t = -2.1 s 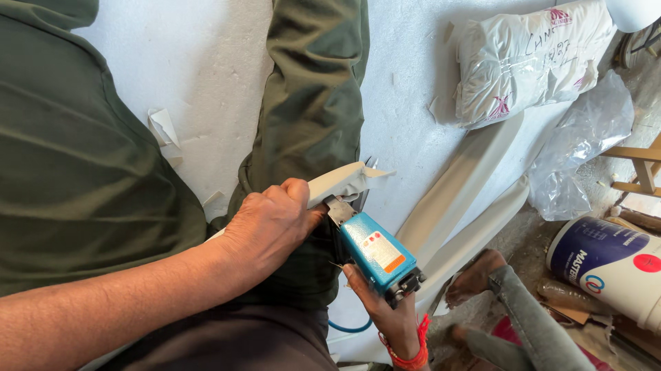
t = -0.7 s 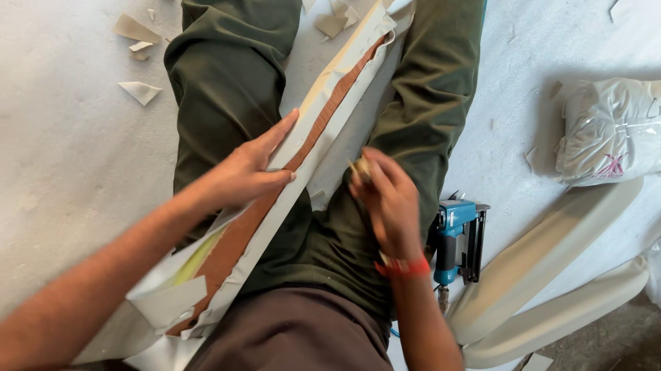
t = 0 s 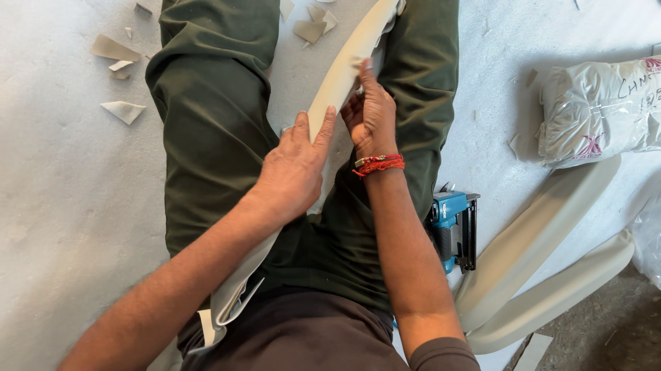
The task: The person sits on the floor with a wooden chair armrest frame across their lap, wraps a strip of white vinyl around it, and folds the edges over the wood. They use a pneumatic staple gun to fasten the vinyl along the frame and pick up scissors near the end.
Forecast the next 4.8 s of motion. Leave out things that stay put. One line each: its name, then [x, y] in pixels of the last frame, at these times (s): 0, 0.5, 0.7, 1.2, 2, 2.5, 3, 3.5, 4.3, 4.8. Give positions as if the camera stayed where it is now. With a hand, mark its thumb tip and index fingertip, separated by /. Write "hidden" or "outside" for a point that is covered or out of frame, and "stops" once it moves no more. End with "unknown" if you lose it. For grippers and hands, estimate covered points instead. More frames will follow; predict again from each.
wooden armrest wrapped in white vinyl: [315, 144] [323, 149] [325, 140] [319, 109] [325, 59] [317, 137] [317, 129] [318, 132] [308, 118] [306, 118]
left hand: [310, 166]/[325, 105] [316, 171]/[318, 104] [322, 170]/[325, 101] [302, 163]/[302, 104] [313, 129]/[307, 70] [327, 41]/[328, 28] outside [369, 28]/outside [368, 10]/outside outside
right hand: [371, 61]/[358, 73] [390, 60]/[359, 70] [388, 51]/[356, 72] [389, 27]/[356, 63] outside/[373, 2] [376, 6]/[342, 26] [372, 21]/[343, 36] [371, 17]/[342, 29] [360, 26]/[335, 48] [356, 18]/[335, 50]

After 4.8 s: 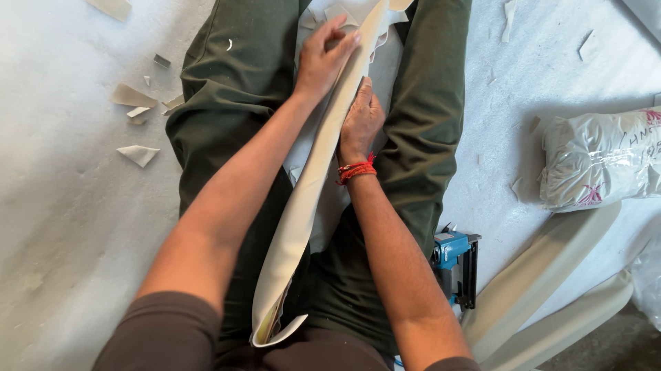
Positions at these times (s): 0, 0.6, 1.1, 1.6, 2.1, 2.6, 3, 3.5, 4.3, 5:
wooden armrest wrapped in white vinyl: [318, 160] [315, 171] [314, 173] [314, 169] [312, 165] [318, 165] [315, 161] [312, 171] [361, 248] [384, 241]
blue pneumatic staple gun: [455, 263] [455, 263] [455, 263] [455, 263] [455, 263] [455, 263] [455, 263] [455, 263] [450, 260] [472, 264]
left hand: [368, 32]/[354, 4] [364, 83]/[354, 34] [356, 94]/[359, 46] [351, 91]/[350, 45] [340, 62]/[338, 42] unknown
right hand: [371, 70]/[350, 97] [372, 70]/[348, 91] [372, 84]/[348, 92] [351, 100]/[345, 117] [346, 94]/[342, 113] [351, 101]/[351, 122] [349, 104]/[348, 120] [348, 106]/[345, 118] [420, 286]/[466, 268] [452, 290]/[461, 282]

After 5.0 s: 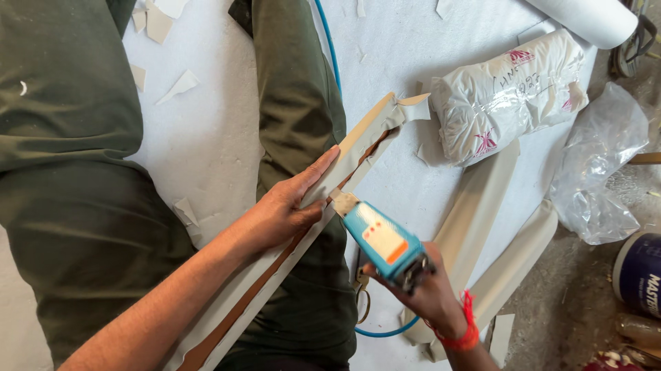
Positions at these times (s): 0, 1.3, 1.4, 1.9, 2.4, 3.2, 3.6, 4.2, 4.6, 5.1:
wooden armrest wrapped in white vinyl: [284, 247] [284, 247] [285, 247] [289, 243] [288, 247] [196, 228] [211, 217] [221, 212] [211, 218] [212, 214]
blue pneumatic staple gun: [382, 242] [393, 222] [392, 220] [405, 202] [409, 199] [377, 203] stops
left hand: [326, 207]/[335, 146] [318, 211]/[337, 154] [318, 211]/[339, 152] [314, 214]/[338, 154] [316, 209]/[336, 147] [199, 234]/[178, 165] [217, 230]/[195, 159] [232, 234]/[204, 160] [213, 142]/[240, 127] [213, 89]/[242, 118]
right hand: [372, 273]/[382, 262] [381, 249]/[385, 241] [383, 250]/[386, 241] [395, 230]/[398, 219] [402, 229]/[406, 219] [363, 201]/[369, 190] [249, 135]/[238, 147] [254, 123]/[233, 148] [245, 127]/[228, 153] [247, 132]/[228, 155]

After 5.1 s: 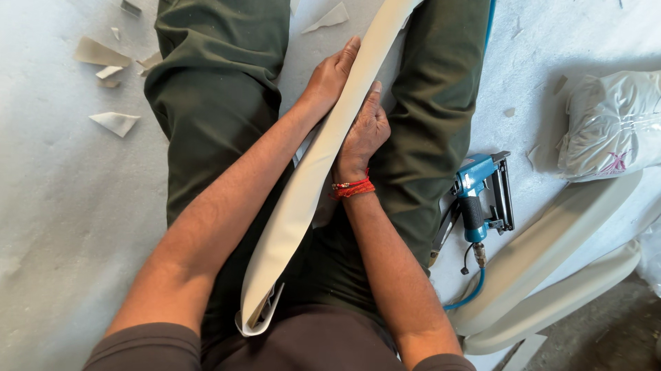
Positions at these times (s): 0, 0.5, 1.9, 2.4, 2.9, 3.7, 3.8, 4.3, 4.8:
wooden armrest wrapped in white vinyl: [318, 160] [315, 167] hidden [363, 165] [381, 204] [369, 215] stops
blue pneumatic staple gun: [481, 194] [481, 194] [481, 194] [481, 194] [478, 183] [482, 228] [485, 227] [472, 231] [487, 227]
left hand: [364, 31]/[369, 69] [376, 72]/[357, 27] unknown
right hand: [381, 86]/[353, 105] [373, 91]/[354, 112] [427, 121]/[423, 117] [496, 207]/[501, 203] [452, 202]/[497, 166] [451, 249]/[457, 230] [452, 249]/[458, 229] [442, 252]/[446, 240] [455, 247]/[460, 230]

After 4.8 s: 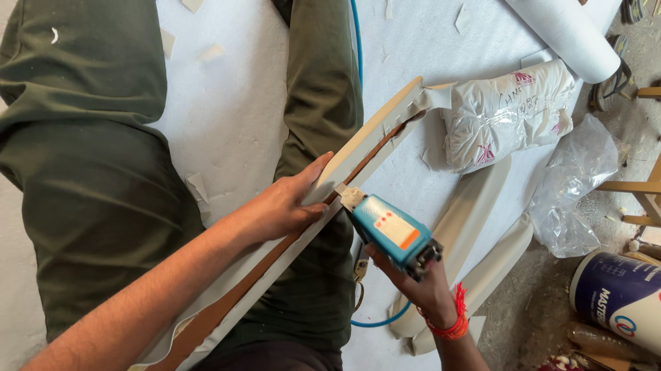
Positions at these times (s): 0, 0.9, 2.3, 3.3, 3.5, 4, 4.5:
wooden armrest wrapped in white vinyl: [286, 239] [220, 194] [207, 172] [146, 186] [148, 193] [211, 202] [178, 260]
blue pneumatic staple gun: [390, 230] [404, 210] [405, 216] stops
left hand: [326, 208]/[329, 150] [217, 206]/[206, 149] [184, 202]/[184, 159] [123, 238]/[118, 181] [131, 234]/[127, 181] [199, 225]/[185, 176] [162, 285]/[162, 215]
right hand: [371, 254]/[374, 236] [380, 224]/[420, 199] [341, 269]/[360, 254] [300, 216]/[311, 193] [284, 180]/[285, 156] [339, 272]/[337, 258] [306, 302]/[309, 252]

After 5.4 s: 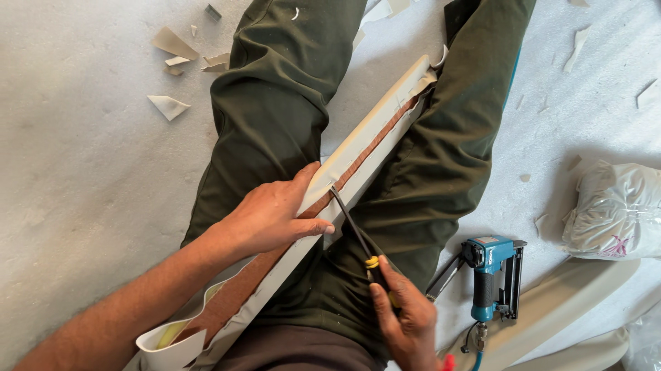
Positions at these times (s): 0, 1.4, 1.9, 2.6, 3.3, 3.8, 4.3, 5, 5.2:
wooden armrest wrapped in white vinyl: [308, 211] [313, 207] [315, 205] [318, 202] [312, 195] [320, 191] [314, 207] [347, 178] [350, 175]
black and yellow screwdriver: [370, 258] [376, 263] [363, 251] [361, 252] [475, 212] [476, 202] stops
left hand: [330, 233]/[313, 162] [325, 229]/[331, 152] [324, 229]/[334, 155] [324, 229]/[333, 153] [318, 217]/[341, 145] [323, 215]/[344, 142] [295, 253]/[308, 184] [341, 263]/[347, 204] [346, 268]/[356, 216]
right hand: [374, 286]/[383, 256] [374, 282]/[387, 256] [368, 270]/[373, 246] [378, 263]/[348, 261] [473, 221]/[487, 214] [465, 216]/[491, 208] [356, 198]/[349, 183] [383, 162]/[362, 164] [385, 156]/[360, 159]

